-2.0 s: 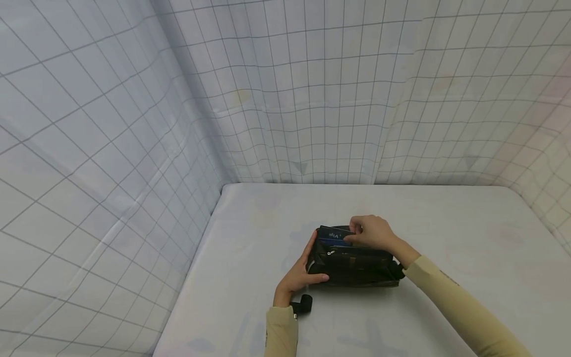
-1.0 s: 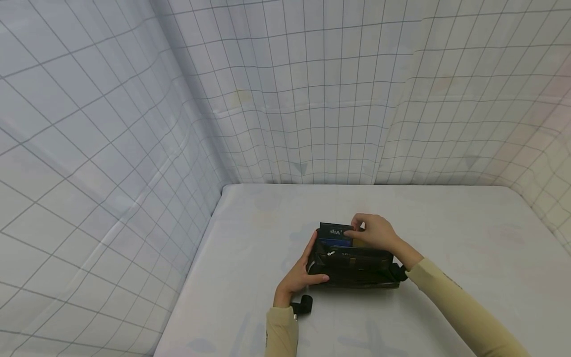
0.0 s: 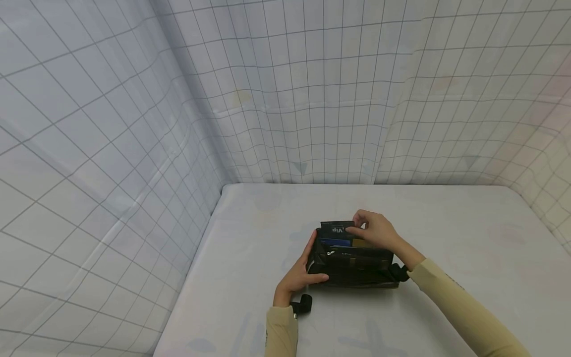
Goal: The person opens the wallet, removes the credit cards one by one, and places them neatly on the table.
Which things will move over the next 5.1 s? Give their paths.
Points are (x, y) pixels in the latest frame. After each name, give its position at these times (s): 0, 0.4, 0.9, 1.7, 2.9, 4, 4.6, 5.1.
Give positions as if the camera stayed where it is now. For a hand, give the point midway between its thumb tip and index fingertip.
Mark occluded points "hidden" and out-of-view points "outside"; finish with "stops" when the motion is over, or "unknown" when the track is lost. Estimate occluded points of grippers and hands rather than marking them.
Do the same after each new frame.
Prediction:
black VIP card: (338, 230) (339, 229) (341, 228) (345, 227) (372, 218) (393, 227) (399, 232) (399, 232)
right hand: (341, 229) (342, 226) (343, 225) (347, 223) (373, 213) (394, 223) (400, 228) (401, 230)

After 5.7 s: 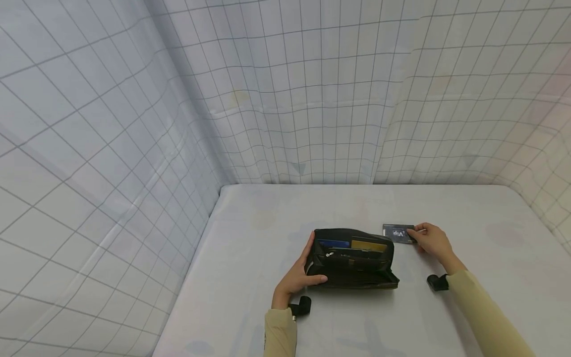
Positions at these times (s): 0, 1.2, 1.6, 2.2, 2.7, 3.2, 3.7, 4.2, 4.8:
right hand: (401, 231) (401, 233) (401, 233) (402, 233) (402, 233) (402, 233) (403, 233) (402, 229) (375, 221)

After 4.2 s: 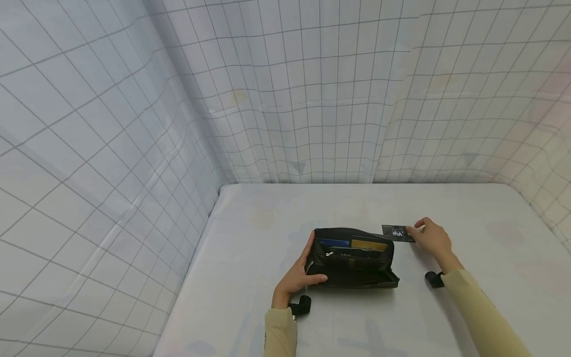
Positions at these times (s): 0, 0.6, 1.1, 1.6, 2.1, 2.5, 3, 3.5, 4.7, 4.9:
right hand: (402, 228) (375, 220) (359, 232) (361, 235) (367, 239) (366, 241) (367, 240) (367, 240) (367, 235) (370, 239)

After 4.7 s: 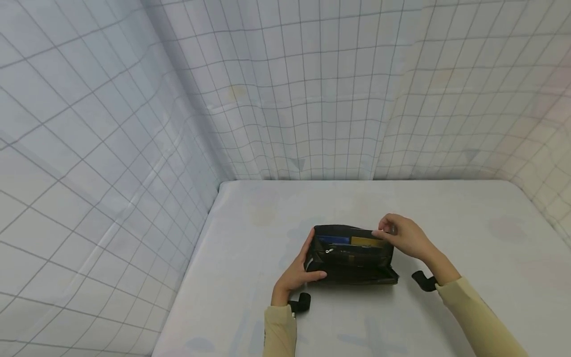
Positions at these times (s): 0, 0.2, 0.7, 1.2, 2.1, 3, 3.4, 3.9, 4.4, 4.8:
plain black card: (368, 234) (369, 234) (369, 234) (369, 233) (370, 232) (371, 231) (371, 230) (372, 228) (379, 225) (393, 221)
right hand: (367, 233) (370, 236) (372, 238) (374, 237) (376, 234) (376, 235) (376, 232) (376, 228) (382, 224) (396, 220)

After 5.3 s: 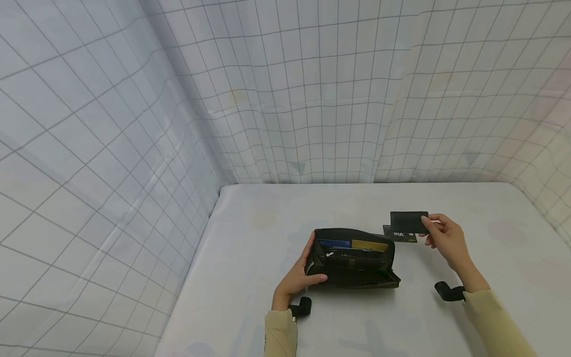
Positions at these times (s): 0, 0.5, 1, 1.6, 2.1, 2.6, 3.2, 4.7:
plain black card: (410, 222) (421, 224) (434, 232) stops
right hand: (413, 220) (425, 222) (438, 227) (442, 232) (440, 236) (442, 238) (442, 240) (375, 218)

